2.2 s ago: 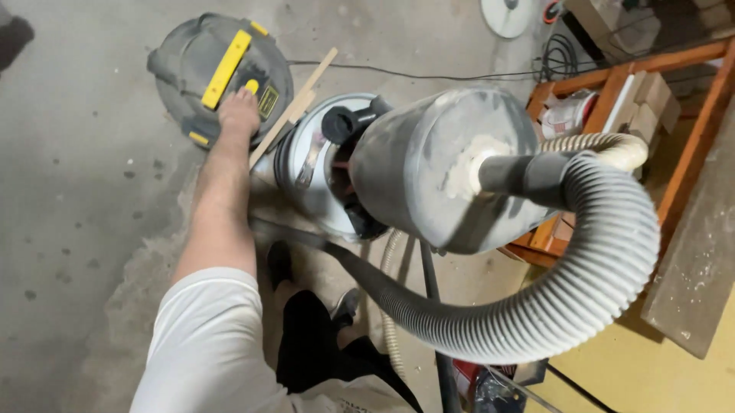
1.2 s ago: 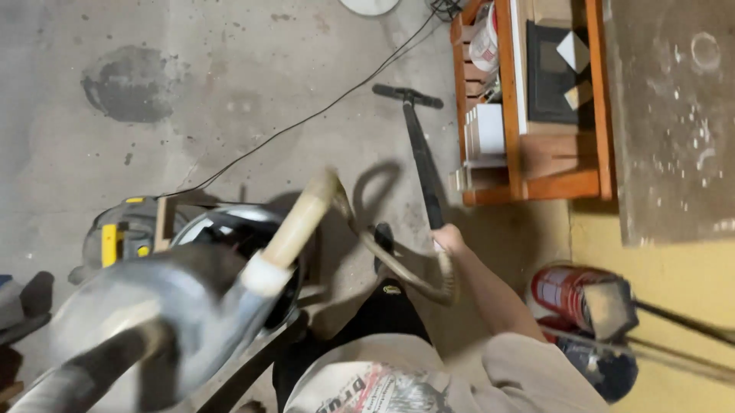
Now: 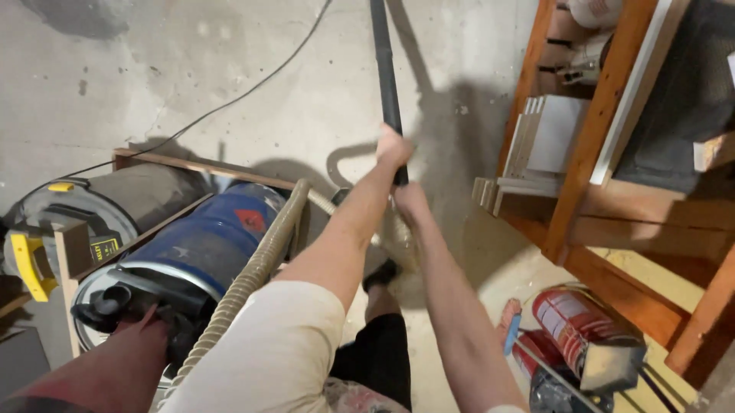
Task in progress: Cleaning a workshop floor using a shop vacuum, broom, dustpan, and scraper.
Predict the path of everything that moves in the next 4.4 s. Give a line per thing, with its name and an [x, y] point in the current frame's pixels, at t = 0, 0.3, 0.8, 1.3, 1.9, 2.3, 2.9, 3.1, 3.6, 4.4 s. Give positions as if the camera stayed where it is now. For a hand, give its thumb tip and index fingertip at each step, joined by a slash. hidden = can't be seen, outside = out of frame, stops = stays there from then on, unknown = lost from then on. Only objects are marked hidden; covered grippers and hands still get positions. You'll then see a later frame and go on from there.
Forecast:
black vacuum wand tube: [389, 109] [394, 160] [425, 273] [440, 350] [456, 155] [405, 127] [351, 212] [377, 249] [436, 350] [455, 286]
black floor nozzle with tube: [378, 23] [388, 57] [413, 153] [432, 224] [465, 80] [413, 57] [301, 118] [328, 159] [398, 259] [461, 220]
beige ribbed vacuum hose: [287, 216] [289, 221] [295, 240] [290, 284] [282, 199] [286, 172] [244, 289] [245, 248] [288, 282] [312, 278]
left hand: [404, 147]/[379, 125] [405, 196]/[384, 174] [431, 303]/[418, 284] [452, 381]/[428, 355] [459, 196]/[442, 164] [408, 166]/[390, 137] [377, 230]/[343, 212] [394, 264]/[363, 249] [452, 361]/[427, 342] [457, 303]/[441, 271]
right hand: [394, 186]/[392, 197] [393, 239]/[392, 243] [431, 349]/[431, 352] outside [443, 222]/[452, 208] [392, 202]/[403, 191] [373, 283]/[384, 255] [403, 330]/[410, 306] outside [451, 364]/[460, 344]

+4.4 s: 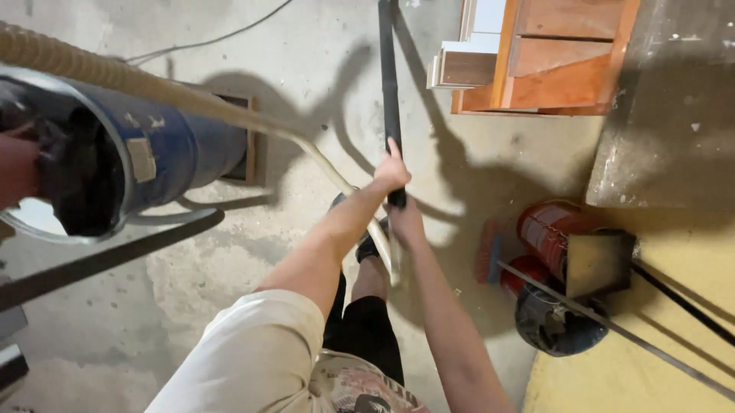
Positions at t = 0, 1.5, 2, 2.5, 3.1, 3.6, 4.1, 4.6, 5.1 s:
black vacuum wand tube: [393, 135] outside [349, 265] [393, 360] [431, 301] [438, 363] [490, 271] [440, 340] [451, 331]
black floor nozzle with tube: [386, 40] [375, 279] [328, 186] [391, 251] [451, 197] [482, 239] [551, 206] [488, 232] [500, 233]
beige ribbed vacuum hose: [218, 110] [249, 283] [286, 196] [270, 240] [325, 195] [299, 275] [363, 198] [321, 264] [347, 233]
left hand: [407, 174]/[387, 140] [394, 408]/[372, 381] [361, 257]/[336, 237] [398, 349]/[379, 321] [432, 306]/[418, 275] [440, 369]/[433, 331] [474, 277]/[478, 247] [430, 354]/[437, 326] [445, 350]/[442, 312]
right hand: [382, 204]/[398, 192] outside [355, 339]/[366, 321] outside [417, 374]/[435, 351] outside [466, 331]/[475, 321] [425, 410]/[440, 394] [424, 409]/[429, 394]

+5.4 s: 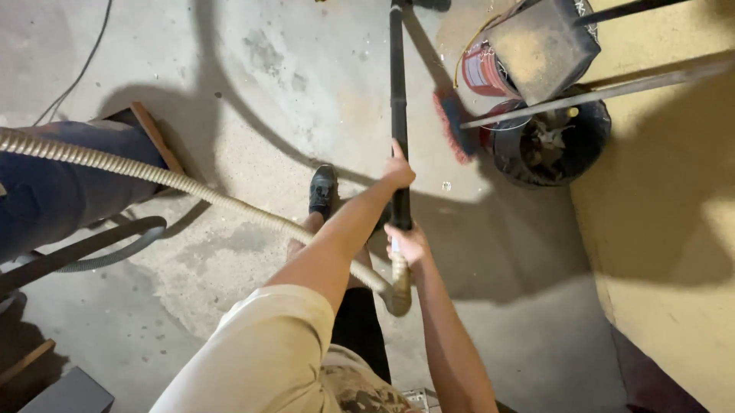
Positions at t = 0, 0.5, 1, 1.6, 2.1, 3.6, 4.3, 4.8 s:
black vacuum wand tube: [400, 161] [402, 285] [353, 221] [302, 269] [272, 366] [197, 316] [252, 281] [141, 378]
black floor nozzle with tube: [396, 40] [364, 154] [326, 100] [301, 158] [295, 283] [265, 264] [309, 245] [255, 324]
beige ribbed vacuum hose: [201, 190] [222, 207] [177, 183] [134, 187] [92, 270] [70, 217] [125, 196] [56, 242]
left hand: [408, 177]/[391, 143] [411, 291]/[384, 263] [369, 234]/[344, 203] [315, 281]/[302, 246] [269, 393]/[272, 374] [148, 383]/[150, 359] [207, 337]/[207, 312] outside
right hand: [386, 230]/[394, 235] [406, 357]/[415, 348] [348, 299]/[358, 288] [275, 339]/[290, 331] outside/[251, 407] [177, 317]/[194, 311] [235, 279]/[248, 277] [121, 380]/[135, 375]

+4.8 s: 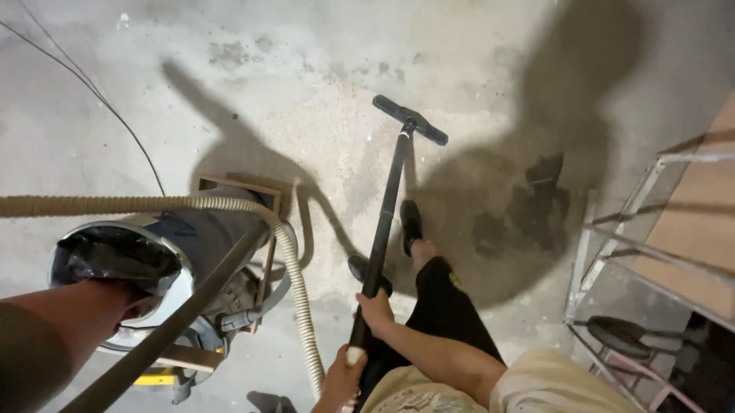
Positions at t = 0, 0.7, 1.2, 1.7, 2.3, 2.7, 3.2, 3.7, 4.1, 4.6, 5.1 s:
black vacuum wand tube: [371, 281] [442, 87] [392, 238] [383, 294] [524, 92] [523, 58] [378, 187] [310, 92] outside outside outside
black floor nozzle with tube: [400, 155] [455, 18] [433, 116] [437, 181] [558, 8] outside [380, 57] outside outside outside outside
beige ribbed vacuum hose: [207, 203] [248, 160] [235, 172] [229, 202] [309, 183] [331, 97] [197, 183] [98, 137] [68, 108] [53, 23] outside
left hand: [365, 352]/[356, 349] [448, 140]/[431, 147] [381, 304]/[376, 300] [364, 369]/[353, 361] [536, 137]/[509, 150] [528, 100]/[509, 120] [395, 250]/[388, 259] [329, 136]/[328, 156] [281, 23]/[289, 49] outside outside
right hand: [359, 293]/[368, 292] [424, 108]/[428, 109] [377, 249]/[387, 246] [366, 308]/[377, 308] [499, 111]/[501, 115] [498, 79]/[497, 85] [367, 221]/[389, 210] [303, 122]/[323, 121] outside/[281, 5] outside outside

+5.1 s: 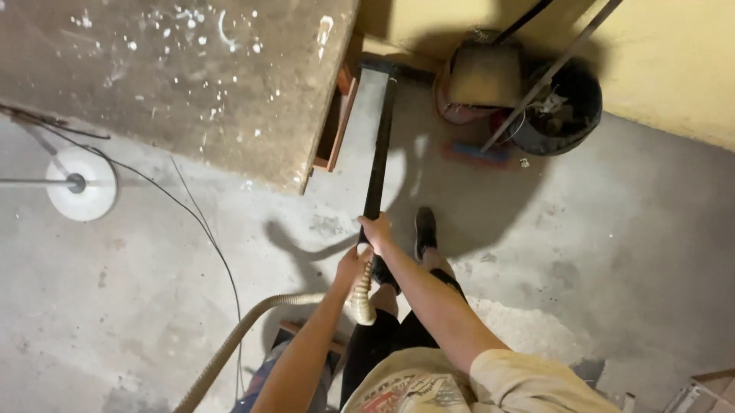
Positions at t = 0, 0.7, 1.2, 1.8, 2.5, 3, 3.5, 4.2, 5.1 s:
black vacuum wand tube: [373, 195] [377, 166] [364, 206] [375, 181] [382, 156] [365, 213] [379, 151] [377, 227] [408, 319]
black floor nozzle with tube: [389, 95] [397, 74] [384, 109] [398, 86] [400, 65] [383, 110] [396, 66] [398, 121] [418, 218]
beige ribbed vacuum hose: [247, 321] [268, 327] [248, 306] [274, 335] [257, 321] [265, 327] [247, 317] [247, 319] outside
left hand: [381, 247]/[367, 250] [377, 216]/[364, 217] [368, 266]/[352, 263] [372, 235]/[360, 242] [384, 209]/[371, 209] [368, 267]/[351, 273] [378, 202]/[367, 206] [375, 283]/[356, 288] [427, 403]/[416, 411]
right hand: [355, 220]/[366, 219] [357, 187]/[373, 190] [344, 230]/[359, 233] [356, 206]/[370, 210] [363, 180]/[372, 185] [346, 236]/[360, 240] [358, 170]/[368, 177] [358, 248]/[368, 252] [389, 326]/[392, 331]

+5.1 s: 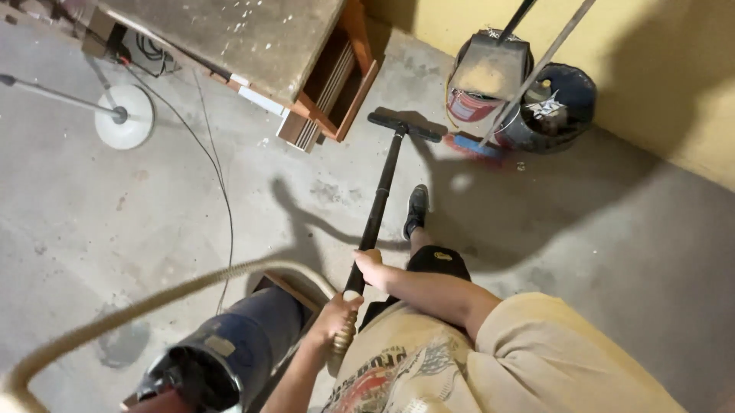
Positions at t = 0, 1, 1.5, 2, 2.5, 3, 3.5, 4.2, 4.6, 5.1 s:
black vacuum wand tube: [369, 239] [358, 345] [365, 348] [342, 317] [332, 253] [343, 247] [353, 231] [367, 227] [357, 243] [361, 232]
black floor nozzle with tube: [394, 150] [410, 171] [437, 163] [491, 147] [483, 161] [477, 162] [460, 174] [460, 177] [459, 182] [453, 182]
beige ribbed vacuum hose: [195, 285] [194, 320] [201, 303] [222, 325] [200, 306] [191, 294] [189, 322] [189, 308] [201, 313] [202, 321]
right hand: [353, 249]/[356, 257] [378, 213]/[394, 220] [399, 227]/[402, 226] [465, 199]/[466, 202] [505, 240]/[513, 237] [540, 248]/[551, 226] [536, 252]/[542, 230] [534, 260]/[542, 235] stops

